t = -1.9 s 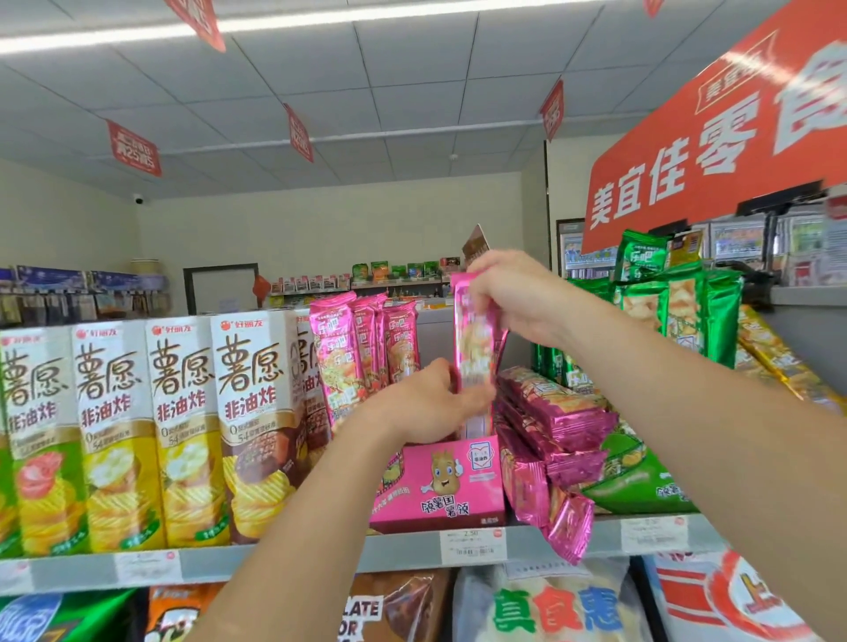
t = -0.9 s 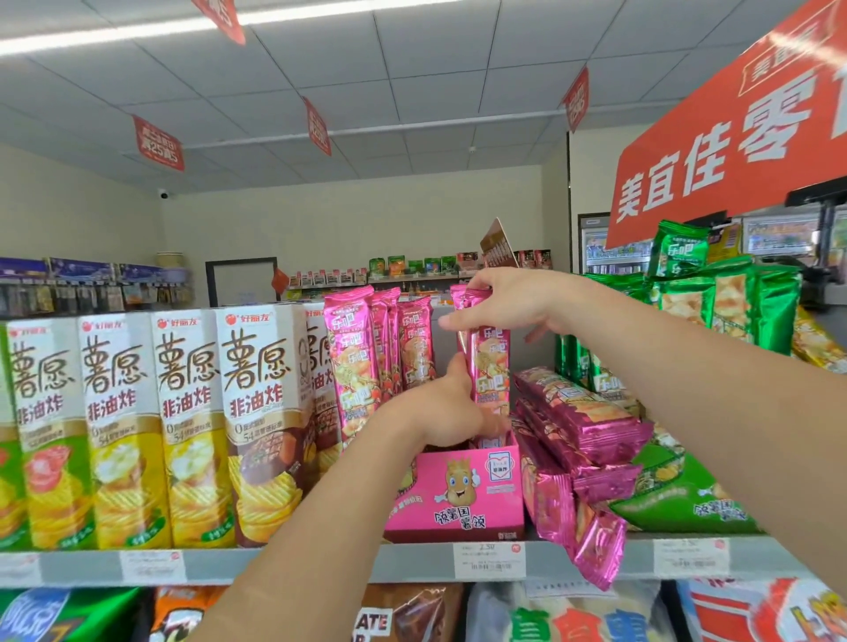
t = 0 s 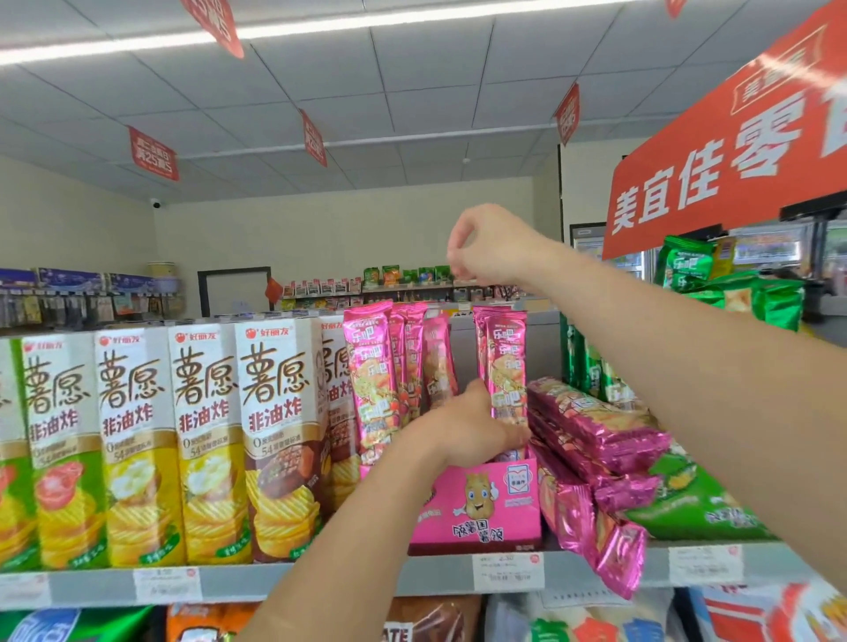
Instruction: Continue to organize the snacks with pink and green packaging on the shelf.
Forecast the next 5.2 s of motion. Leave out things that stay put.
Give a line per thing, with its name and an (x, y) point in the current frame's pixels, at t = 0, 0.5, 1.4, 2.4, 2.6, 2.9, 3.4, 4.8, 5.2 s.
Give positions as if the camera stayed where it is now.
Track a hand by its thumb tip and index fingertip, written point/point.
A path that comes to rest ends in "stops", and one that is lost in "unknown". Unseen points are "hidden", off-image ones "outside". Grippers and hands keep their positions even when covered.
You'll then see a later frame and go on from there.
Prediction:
pink snack pack: (439, 371) (439, 379) (523, 272) (468, 463) (441, 524) (453, 547) outside (397, 620) (447, 383)
left hand: (531, 424)/(494, 382) (516, 425)/(487, 424) (486, 375)/(436, 350) outside/(468, 509) outside outside outside (457, 393)/(448, 384) (487, 218)/(467, 206)
right hand: (467, 255)/(462, 261) (453, 333)/(453, 340) (588, 168)/(598, 154) (466, 466)/(473, 389) (467, 515)/(454, 440) (459, 586)/(469, 476) outside/(508, 603) outside (458, 405)/(453, 385)

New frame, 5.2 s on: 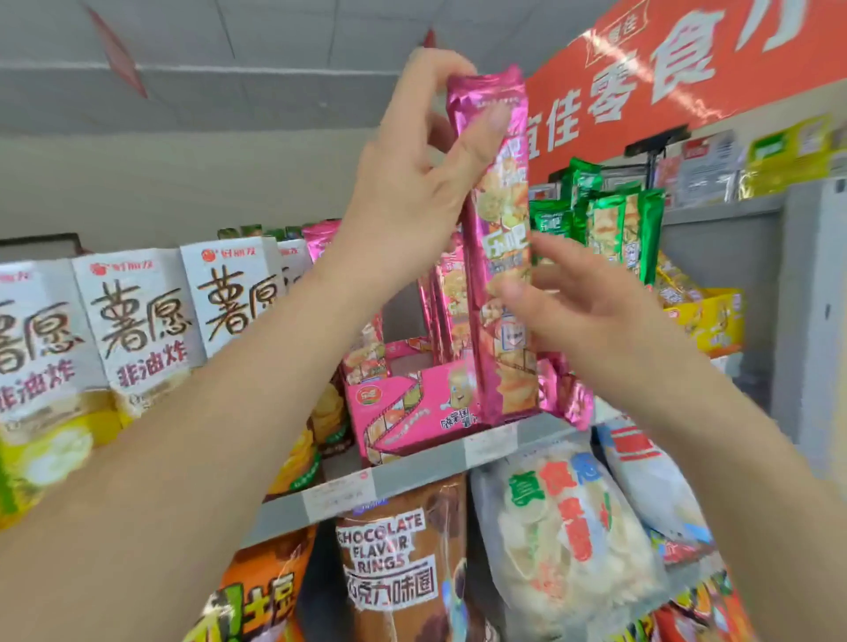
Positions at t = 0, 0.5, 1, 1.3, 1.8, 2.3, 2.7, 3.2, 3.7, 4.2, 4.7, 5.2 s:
pink snack pack: (496, 252) (539, 147) (487, 246) (463, 295) (473, 299) (477, 295) (470, 294) (487, 282) stops
pink snack pack: (548, 314) (548, 314) (548, 314) (548, 314) (548, 314) (537, 304) (603, 134) (453, 143) (419, 279) (417, 281) (438, 296) (438, 296)
pink snack pack: (548, 349) (548, 349) (548, 349) (548, 349) (548, 349) (548, 349) (548, 349) (548, 349) (548, 349) (548, 349) (536, 342) (563, 224)
left hand: (509, 102)/(488, 90) (456, 268)/(391, 232) (462, 224)/(408, 224) (451, 243)/(430, 246) (425, 196)/(469, 233) (518, 247)/(451, 237) (505, 280)/(430, 244) (421, 296)/(424, 285) (419, 247)/(430, 253) (484, 304)/(432, 242) (481, 303)/(447, 232) (567, 355)/(556, 360)
right hand: (498, 275)/(488, 261) (514, 140)/(515, 129) (458, 258)/(456, 216) (460, 319)/(449, 237) (459, 313)/(462, 224) (531, 305)/(581, 311) (629, 89)/(626, 60) (488, 40)/(467, 11) (396, 215)/(383, 191) (366, 196)/(393, 235) (515, 334)/(552, 322) (609, 157)/(602, 119)

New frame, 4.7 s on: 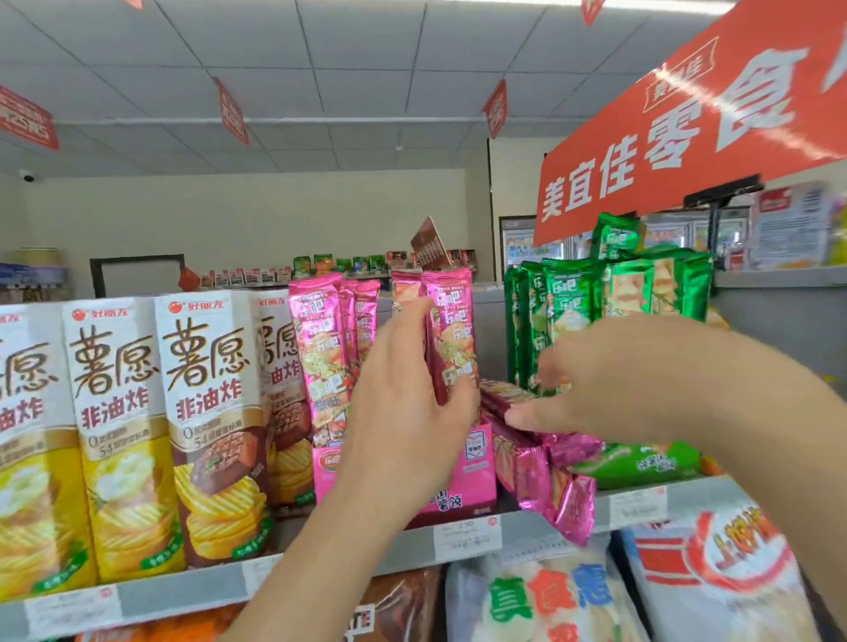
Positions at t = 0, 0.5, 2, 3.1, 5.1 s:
pink snack pack: (536, 421) (569, 292) hidden hidden hidden
pink snack pack: hidden hidden hidden (436, 167) (530, 582)
pink snack pack: (324, 368) (324, 368) (333, 375) (332, 380) (349, 390)
left hand: (467, 373)/(433, 291) (558, 449)/(553, 450) (379, 256)/(381, 249) (374, 296)/(373, 269) outside/(515, 597)
right hand: (494, 417)/(553, 401) (610, 222)/(602, 178) (407, 300)/(424, 309) (501, 72)/(498, 64) (477, 502)/(500, 424)

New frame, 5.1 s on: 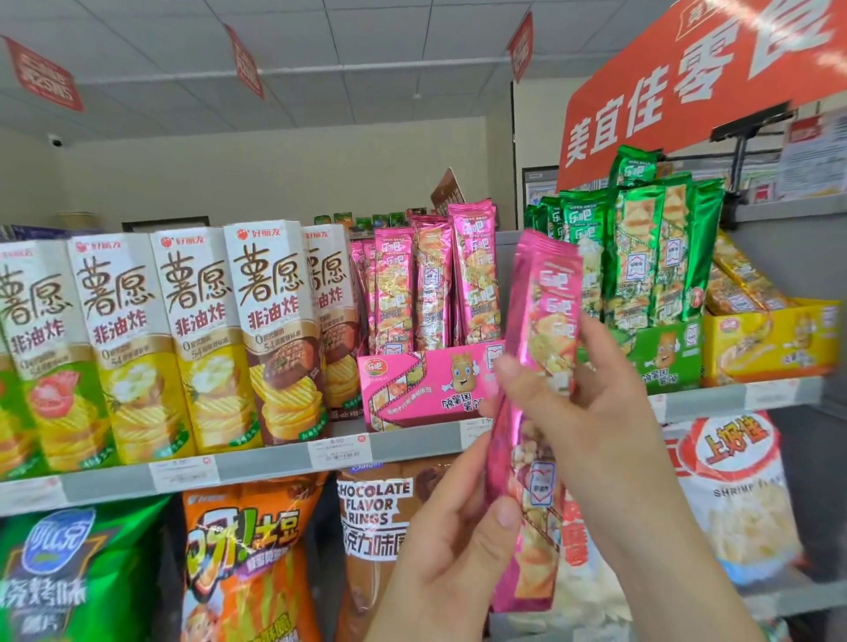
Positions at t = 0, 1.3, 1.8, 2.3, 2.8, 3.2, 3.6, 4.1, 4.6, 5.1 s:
pink snack pack: (536, 421) (517, 407) (538, 397) (496, 403) (508, 382) (400, 131) (433, 291) (441, 283) stops
pink snack pack: (536, 374) (536, 374) (536, 374) (536, 374) (536, 374) (536, 374) (536, 374) (536, 374) (533, 359) (551, 335)
pink snack pack: (393, 298) (393, 298) (393, 298) (393, 298) (393, 298) (381, 258) (391, 275) (395, 269) (398, 291) (398, 291)
left hand: (539, 518)/(526, 445) (515, 495)/(518, 439) (567, 569)/(517, 468) (462, 492)/(533, 511) (479, 488)/(471, 431) (412, 269)/(406, 224) (406, 301)/(394, 252) (455, 318)/(444, 273) (457, 339)/(475, 323) (547, 348)/(551, 294)
right hand: (497, 364)/(516, 309) (520, 365)/(509, 338) (522, 379)/(516, 338) (503, 401)/(507, 342) (499, 339)/(568, 209) (391, 97)/outside (411, 241)/(419, 212) (444, 229)/(437, 169) (524, 364)/(530, 340) (557, 435)/(562, 371)

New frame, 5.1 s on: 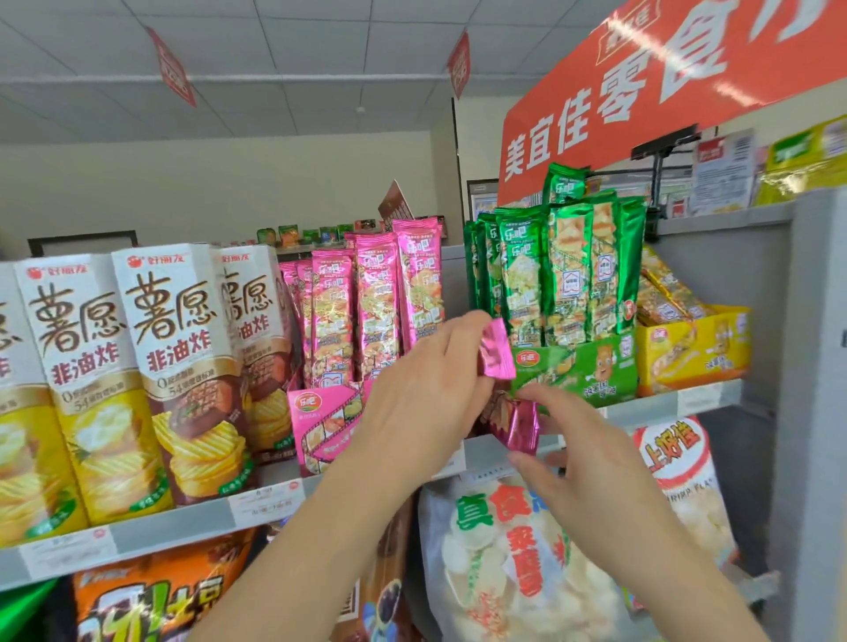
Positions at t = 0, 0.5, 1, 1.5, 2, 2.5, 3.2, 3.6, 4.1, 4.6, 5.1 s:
pink snack pack: (492, 357) (463, 252) (350, 171) (373, 283) (378, 320) (369, 311) stops
pink snack pack: (332, 324) (332, 324) (332, 324) (321, 329) (326, 305) (242, 252) (293, 407) (387, 348) (472, 450) (440, 514) (285, 598)
left hand: (489, 372)/(490, 315) (505, 193)/(434, 136) (368, 186)/(366, 153) (329, 292)/(336, 233) (342, 342)/(300, 253) (294, 269)/(221, 186) (322, 410)/(249, 331) (444, 510)/(388, 399) (557, 638)/(471, 480) outside/(434, 569) (290, 522)/(258, 447)
right hand: (505, 461)/(506, 394) (447, 390)/(484, 277) (345, 233)/(367, 54) (337, 222)/(325, 164) (355, 288)/(377, 265) (364, 286)/(338, 203) (335, 505)/(350, 419) (422, 475)/(430, 444) (486, 504)/(490, 408) (452, 551)/(423, 471) outside/(296, 532)

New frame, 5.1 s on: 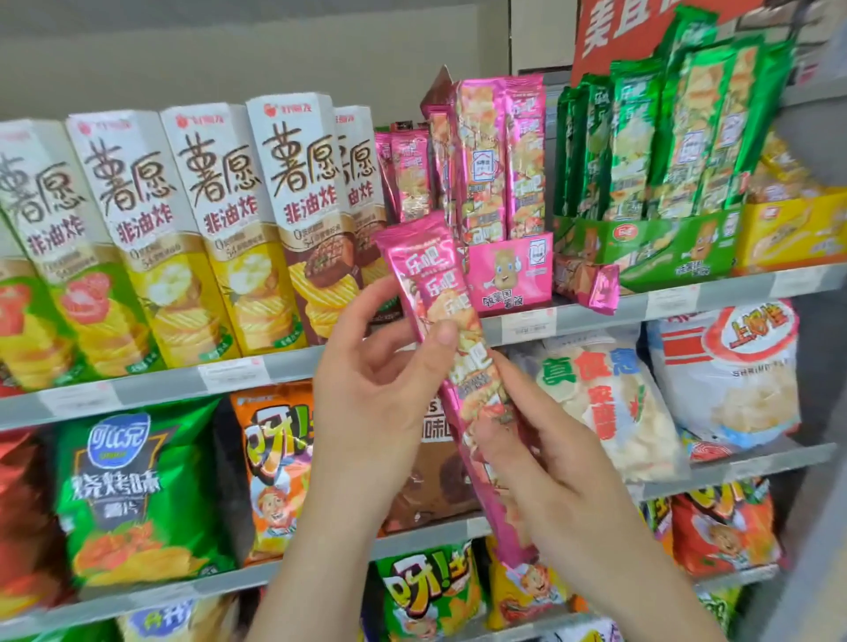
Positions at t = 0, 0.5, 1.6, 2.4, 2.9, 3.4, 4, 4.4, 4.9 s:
pink snack pack: (461, 377) (447, 364) (472, 344) (504, 339) (472, 334) (467, 328) (472, 356) (490, 312) (559, 339)
left hand: (455, 327)/(412, 274) (398, 270)/(408, 258) (355, 314)/(368, 281) (414, 375)/(405, 344) (393, 356)/(370, 336) (292, 296)/(332, 280) (323, 235)/(351, 233) (527, 280)/(442, 132) (602, 253)/(567, 167)
right hand: (474, 413)/(462, 334) (480, 460)/(458, 419) (613, 353)/(593, 308) (641, 279)/(658, 262) (617, 268)/(619, 215) (648, 352)/(654, 344) (548, 400)/(512, 347) (507, 408)/(493, 351) (526, 330)/(549, 187)

